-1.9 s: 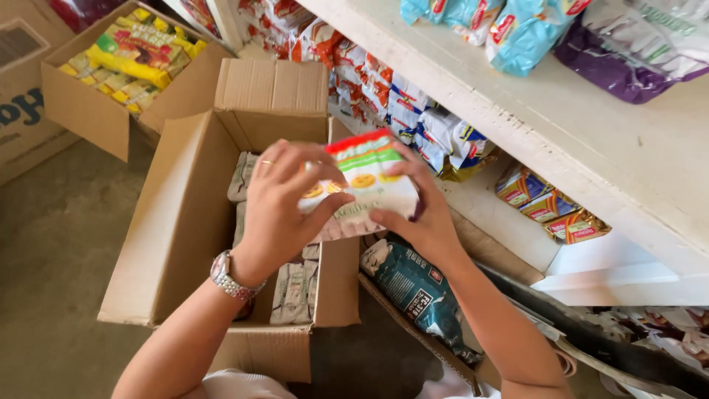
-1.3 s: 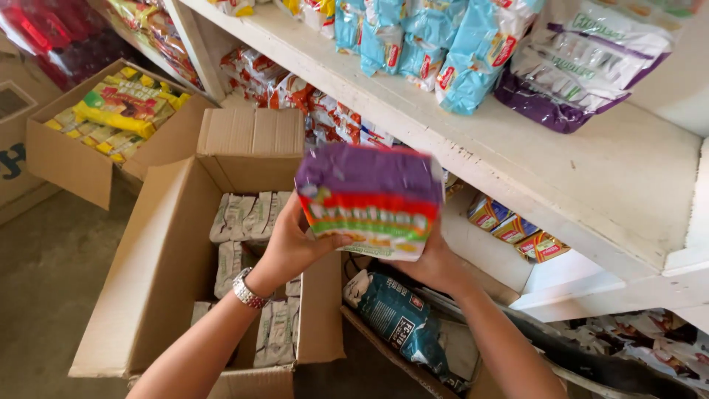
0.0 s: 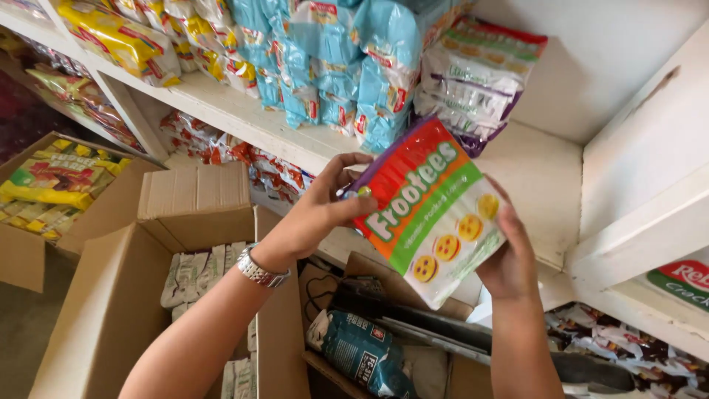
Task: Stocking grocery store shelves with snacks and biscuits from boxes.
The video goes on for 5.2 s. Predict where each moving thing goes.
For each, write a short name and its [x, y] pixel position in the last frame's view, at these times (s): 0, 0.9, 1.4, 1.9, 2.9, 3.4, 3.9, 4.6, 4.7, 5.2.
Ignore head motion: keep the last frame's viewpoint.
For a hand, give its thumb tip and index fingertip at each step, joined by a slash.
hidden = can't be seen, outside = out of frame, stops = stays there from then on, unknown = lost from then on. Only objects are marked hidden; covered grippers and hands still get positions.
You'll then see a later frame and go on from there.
Frootees biscuit pack: [427, 211] [488, 166] [510, 45] [523, 31] [557, 60] [534, 33] [570, 32] [470, 62] [473, 62] [459, 70]
Frootees biscuit pack: [482, 67] [482, 67] [482, 67] [482, 67] [478, 64] [476, 64] [506, 56] [323, 155] [326, 151] [540, 31]
left hand: [368, 197]/[365, 157] [450, 204]/[433, 140] [449, 52]/[461, 8] [456, 51]/[475, 20] [265, 216]/[263, 202] [453, 124]/[470, 96] [487, 79]/[495, 73] [261, 154]/[246, 141] [258, 146]/[248, 124] [443, 121]/[444, 97]
right hand: [508, 209]/[483, 179] [497, 222]/[541, 190] [515, 69]/[551, 38] [530, 53]/[571, 32] [545, 105]/[576, 95] [552, 55]/[578, 48] [589, 52]/[610, 50] [482, 80]/[509, 62] [481, 97]/[514, 65] [541, 80]/[577, 35]

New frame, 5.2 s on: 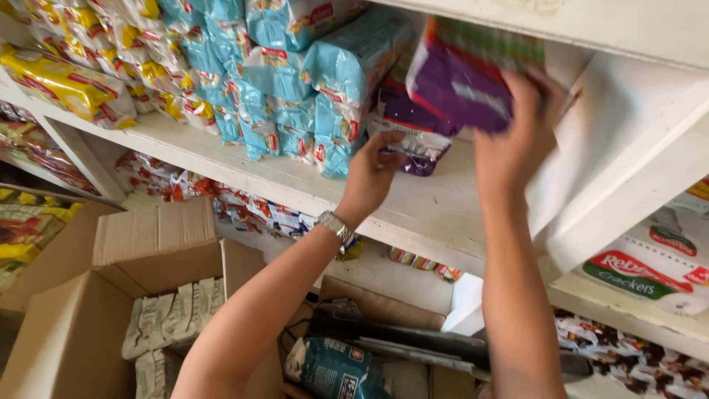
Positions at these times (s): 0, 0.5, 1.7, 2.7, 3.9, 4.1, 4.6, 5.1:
Frootees biscuit pack: [408, 109] [417, 112] hidden [413, 143] stops
Frootees biscuit pack: [471, 78] [436, 68] [423, 112] stops
Frootees biscuit pack: [415, 141] [409, 140] [421, 169] [425, 68] [433, 80] stops
Frootees biscuit pack: [153, 375] [153, 375] [153, 375] [153, 375] [153, 375] [153, 375] [119, 386] [80, 346]
left hand: [399, 155]/[398, 133] [383, 135]/[373, 128] [327, 165]/[332, 158] [386, 101]/[401, 64] [207, 298]/[217, 281] [186, 334]/[181, 328] [166, 385]/[143, 381] [150, 307]/[122, 302]
right hand: [479, 117]/[502, 81] [430, 120]/[486, 69] [539, 178]/[464, 164] [435, 90]/[474, 71] [306, 293]/[297, 270] [260, 398]/[244, 375] [247, 388]/[231, 365] [205, 369]/[164, 354]

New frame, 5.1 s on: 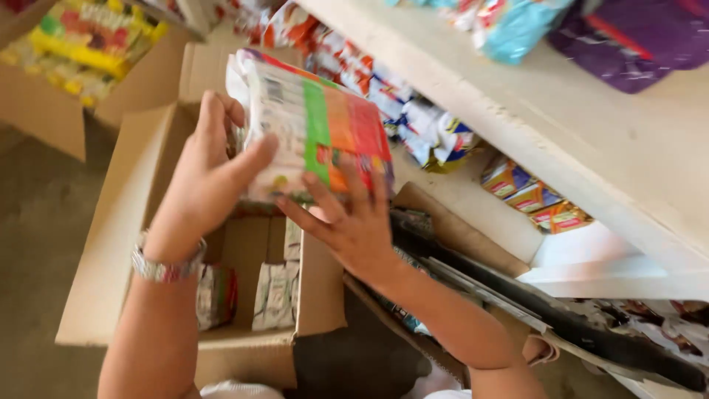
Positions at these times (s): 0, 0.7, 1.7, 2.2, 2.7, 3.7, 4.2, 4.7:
Frootees biscuit pack: [310, 133] [604, 114] outside outside outside hidden hidden hidden
Frootees biscuit pack: [292, 239] hidden hidden hidden hidden [292, 209] [256, 161] [384, 132]
left hand: [272, 140]/[239, 125] [438, 183]/[429, 128] outside unknown
right hand: [308, 225]/[286, 195] [544, 221]/[623, 126] outside outside outside [321, 195]/[315, 187] [294, 212]/[291, 172] [424, 145]/[460, 104]

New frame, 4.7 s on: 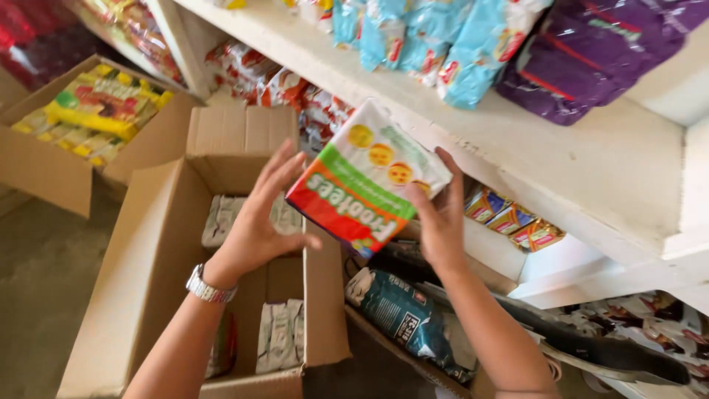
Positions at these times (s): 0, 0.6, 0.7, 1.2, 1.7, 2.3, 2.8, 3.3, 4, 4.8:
Frootees biscuit pack: [369, 180] [468, 156] [491, 151] outside outside outside outside [659, 109] [664, 102] hidden
left hand: [320, 230]/[302, 160] [404, 220]/[385, 153] [422, 215]/[407, 147] [577, 98]/[587, 15] [642, 83]/[644, 6] outside [627, 136]/[654, 73] [601, 115]/[614, 98] [391, 179]/[393, 159] [295, 318]/[291, 295]
right hand: [407, 187]/[435, 149] [464, 255]/[534, 160] [484, 239]/[562, 163] [642, 131]/outside outside outside outside [668, 150]/[686, 121] [661, 146]/[686, 105] [310, 240]/[299, 225]

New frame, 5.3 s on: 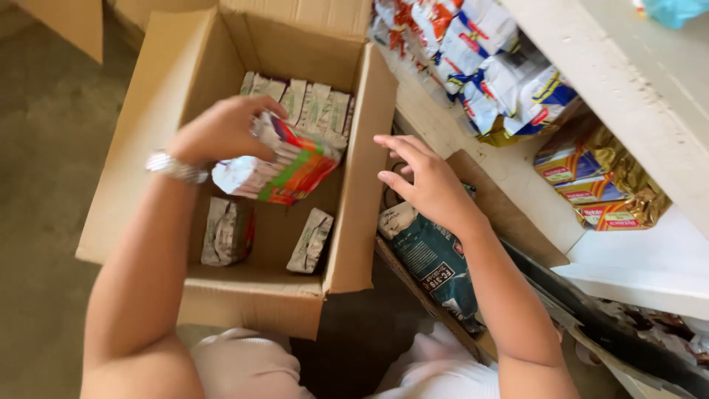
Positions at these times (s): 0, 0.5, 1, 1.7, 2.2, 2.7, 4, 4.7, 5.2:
Frootees biscuit pack: [282, 164] [433, 135] outside outside outside outside hidden outside outside
Frootees biscuit pack: [310, 241] [310, 241] hidden hidden hidden hidden [284, 174] [564, 195] outside
left hand: [270, 162]/[283, 119] [367, 134]/[388, 62] [699, 306]/outside outside outside outside [274, 182]/[273, 159] [484, 209]/[496, 103] outside
right hand: [382, 178]/[378, 140] [455, 203]/[484, 145] outside outside outside outside [425, 199]/[411, 163] [518, 229]/[552, 183] outside

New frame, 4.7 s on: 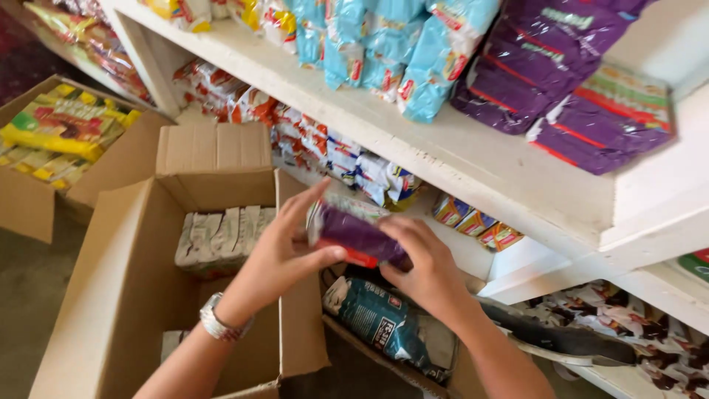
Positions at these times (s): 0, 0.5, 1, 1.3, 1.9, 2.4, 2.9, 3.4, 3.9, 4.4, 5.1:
Frootees biscuit pack: [354, 231] [553, 146] [668, 128] [646, 98] [635, 85] [651, 83] [656, 91] hidden hidden hidden [694, 77]
Frootees biscuit pack: [174, 344] [174, 344] [174, 344] [174, 344] [174, 344] [174, 344] [193, 341] [208, 338] [220, 336] [232, 252] [447, 174]
left hand: [338, 254]/[325, 187] [490, 220]/[488, 185] [594, 157]/[598, 119] [610, 119]/[621, 73] [583, 93]/[621, 56] [592, 98]/[630, 62] [296, 200]/[299, 187] [233, 267]/[236, 263] [229, 322]/[228, 311] [209, 280]/[209, 242] [386, 243]/[351, 199]
right hand: [383, 262]/[385, 223] [558, 245]/[609, 206] [651, 182]/[664, 172] [664, 142]/outside [661, 113]/[694, 79] [677, 105]/[692, 92] [622, 133]/[688, 103] [288, 274]/[282, 257] [284, 280]/[276, 266] [286, 277]/[284, 230] [447, 238]/[468, 210]

